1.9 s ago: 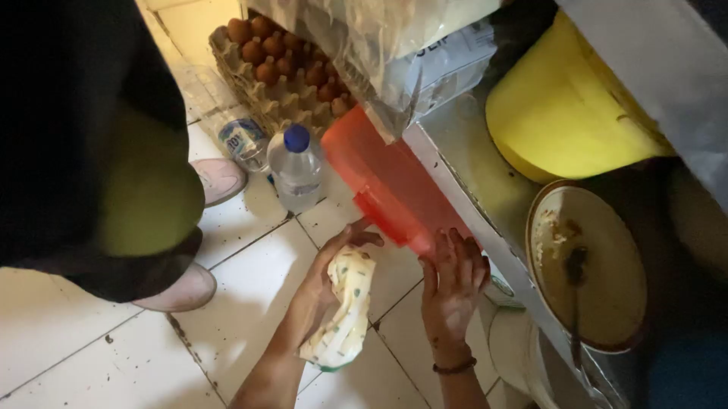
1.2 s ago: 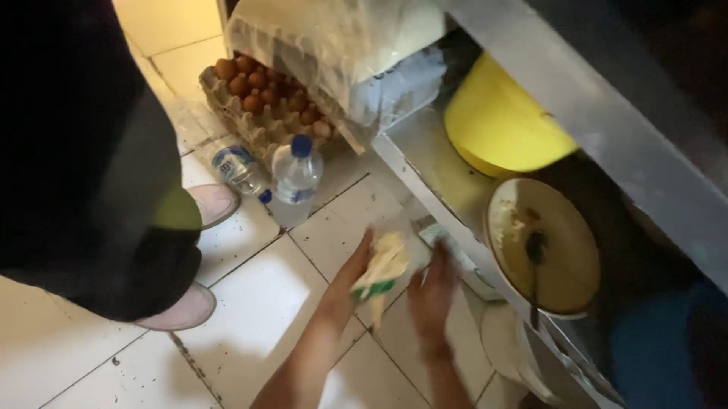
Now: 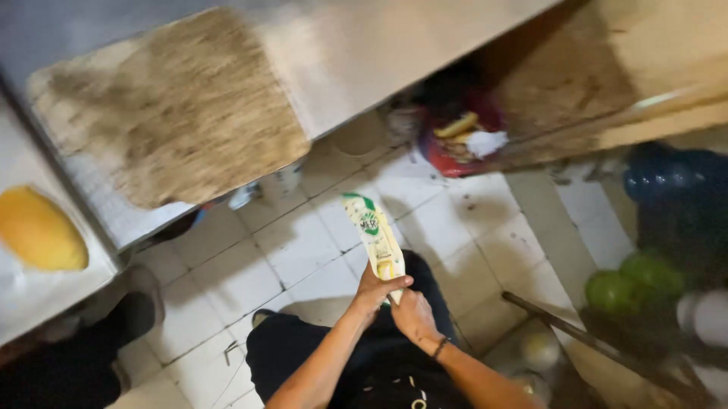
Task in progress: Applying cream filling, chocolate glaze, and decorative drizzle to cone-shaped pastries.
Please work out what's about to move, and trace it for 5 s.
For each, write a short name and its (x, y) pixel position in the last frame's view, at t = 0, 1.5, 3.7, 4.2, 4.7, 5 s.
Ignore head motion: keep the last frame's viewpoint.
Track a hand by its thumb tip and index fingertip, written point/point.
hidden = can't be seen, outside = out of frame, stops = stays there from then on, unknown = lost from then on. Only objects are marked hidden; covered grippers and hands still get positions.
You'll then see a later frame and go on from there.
green and white piping bag: (378, 241) outside hidden hidden hidden outside
cone-shaped pastry: hidden outside outside outside outside (10, 203)
left hand: (408, 284)/(392, 254) outside (9, 40)/outside outside outside/(13, 170) outside/(10, 217)
right hand: (392, 299)/(400, 304) outside/(440, 4) unknown

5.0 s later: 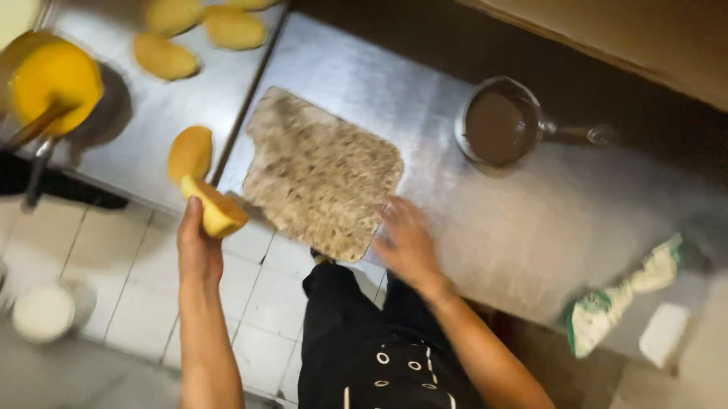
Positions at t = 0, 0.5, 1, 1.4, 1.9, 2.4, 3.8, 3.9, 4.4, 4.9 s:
speckled cutting board: (324, 173) (467, 215) (472, 243) (489, 224) (489, 224) (489, 224) (571, 257) (579, 258) (558, 270) (556, 256)
metal baking tray: (142, 97) (142, 97) (142, 97) (142, 97) (133, 122) (204, 113) (331, 151) stops
saucepan of yellow glaze: (51, 89) (51, 89) (51, 89) (51, 89) outside outside (257, 90) stops
cone-shaped pastry: (215, 207) (375, 197) (391, 237) (391, 237) (391, 237) (391, 237) (391, 237) (391, 237) (391, 237) (544, 268)
left hand: (193, 205)/(210, 193) (388, 192)/(368, 171) (244, 209)/(237, 196) (125, 218)/(88, 211) (122, 223)/(123, 220) (100, 198)/(99, 194) (256, 202)/(257, 191) (293, 213)/(296, 200) (527, 283)/(505, 236) (523, 277)/(558, 248)
right hand: (373, 240)/(378, 206) (472, 277)/(476, 241) (450, 245)/(457, 235) (286, 148)/(307, 146) (283, 158)/(296, 149) (305, 168)/(322, 159) (580, 269)/(611, 263) (614, 289)/(659, 283) (648, 311)/(694, 301) (633, 285)/(660, 257)

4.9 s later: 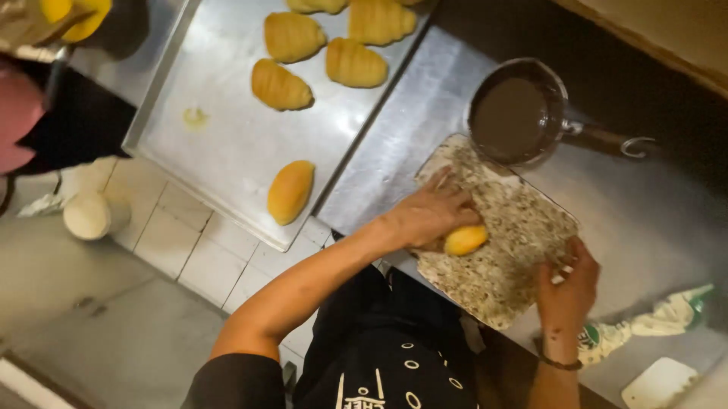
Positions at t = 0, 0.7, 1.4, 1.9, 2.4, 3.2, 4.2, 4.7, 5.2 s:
green and white piping bag: (637, 327) (637, 327) (637, 327) (639, 303) (592, 322) (364, 317) (667, 259) (620, 321) (503, 356)
speckled cutting board: (497, 233) (430, 205) (508, 200) (412, 227) stops
cone-shaped pastry: (464, 237) (239, 141) (279, 162) (262, 166) (235, 172) (289, 222) (238, 207) (191, 155) (191, 155)
cone-shaped pastry: (281, 85) (281, 85) (281, 85) (281, 85) (281, 85) (281, 85) (281, 85) (281, 85) (313, 110)
left hand: (447, 245)/(479, 220) (223, 165)/(234, 121) (267, 197)/(268, 144) unknown
right hand: (546, 263)/(574, 239) (422, 244)/(436, 221) (530, 285)/(552, 278) (607, 279)/(639, 300) (659, 364)/(667, 309) (407, 361)/(431, 356) outside (684, 255)/(696, 262) outside

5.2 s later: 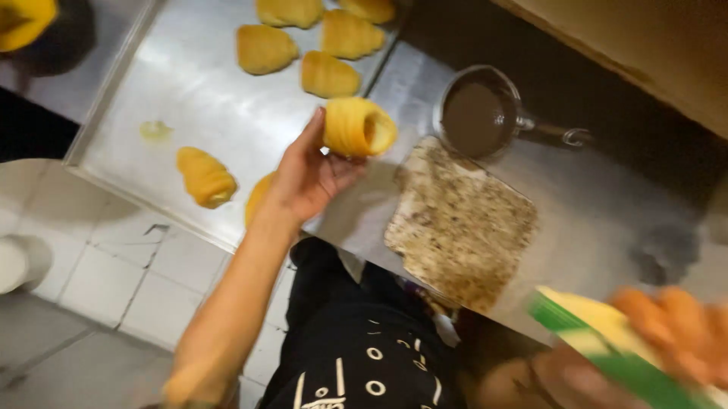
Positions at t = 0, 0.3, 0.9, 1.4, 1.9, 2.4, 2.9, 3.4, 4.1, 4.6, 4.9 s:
green and white piping bag: (614, 347) (564, 314) (502, 287) (501, 292) (535, 282) (561, 284) (539, 290) (496, 298) (480, 287) (521, 293) (538, 302)
cone-shaped pastry: (357, 126) (441, 222) (435, 238) (403, 228) (234, 125) (250, 165) stops
cone-shaped pastry: (266, 49) (266, 49) (266, 49) (266, 49) (266, 49) (266, 45) (440, 222) (431, 243) (420, 243) (323, 164) (280, 117)
left hand: (318, 110)/(348, 115) (399, 193)/(439, 201) (423, 218)/(454, 230) (392, 203)/(429, 212) (276, 107)/(228, 87) (289, 63)/(269, 23) (398, 188)/(438, 206) (412, 216)/(444, 227) (403, 216)/(437, 227) (315, 135)/(341, 139) (293, 90)/(244, 61)
right hand: outside (591, 348)/(626, 323) (529, 290)/(532, 300) (570, 291)/(553, 293) (631, 278)/(613, 272) (643, 260)/(639, 289) (592, 313)/(584, 312) (500, 280)/(503, 300) (505, 256)/(511, 291) (616, 291)/(596, 281) (635, 315)/(594, 301)

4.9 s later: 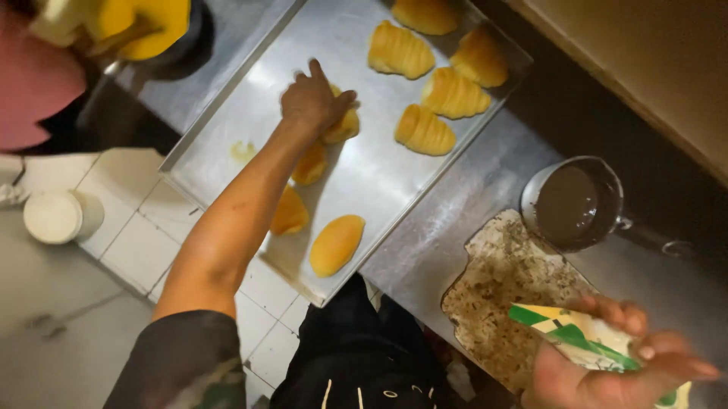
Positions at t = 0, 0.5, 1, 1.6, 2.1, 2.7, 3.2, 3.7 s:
green and white piping bag: (591, 344) (608, 378) (576, 376) (555, 359) (571, 386) (564, 398) outside (598, 381)
cone-shaped pastry: (339, 116) (356, 109) stops
cone-shaped pastry: (400, 51) (350, 48) (468, 281) (464, 289) (432, 246) (382, 80) stops
cone-shaped pastry: (427, 14) (427, 14) (427, 14) (427, 14) (427, 14) (427, 14) (494, 134) (507, 293)
left hand: (351, 92)/(311, 58) (351, 50)/(350, 37) (456, 262)/(475, 277) (456, 267)/(476, 282) (410, 215)/(435, 224) (405, 39)/(387, 14) (446, 107)/(455, 122) (468, 263)/(488, 283)
right hand: (701, 377)/(650, 354) outside/(700, 401) (579, 367)/(581, 383) (559, 323)/(569, 358) outside/(663, 401) outside outside (592, 362)/(616, 390)

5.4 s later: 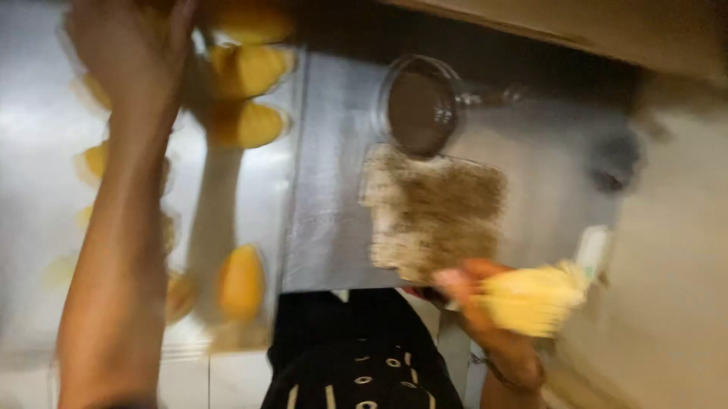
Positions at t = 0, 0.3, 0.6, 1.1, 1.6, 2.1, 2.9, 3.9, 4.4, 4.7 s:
green and white piping bag: (535, 298) (528, 233) (662, 248) outside (673, 220) outside outside (692, 224) (630, 218) (616, 213)
cone-shaped pastry: (248, 125) (248, 125) (248, 125) (248, 125) (248, 125) (311, 101) (498, 164) (488, 189) (482, 187) (361, 151)
left hand: (198, 45)/(189, 54) (582, 267)/(572, 246) (701, 265)/(715, 256) outside outside (358, 115)/(366, 77) (549, 158)/(550, 157) (537, 181)/(549, 181) (506, 178)/(522, 175) (374, 155)/(390, 145)
right hand: (479, 279)/(433, 301) (436, 264)/(455, 259) (611, 237)/(597, 203) outside outside outside outside (714, 192)/outside (690, 160)/(689, 198) (690, 189)/(658, 186)

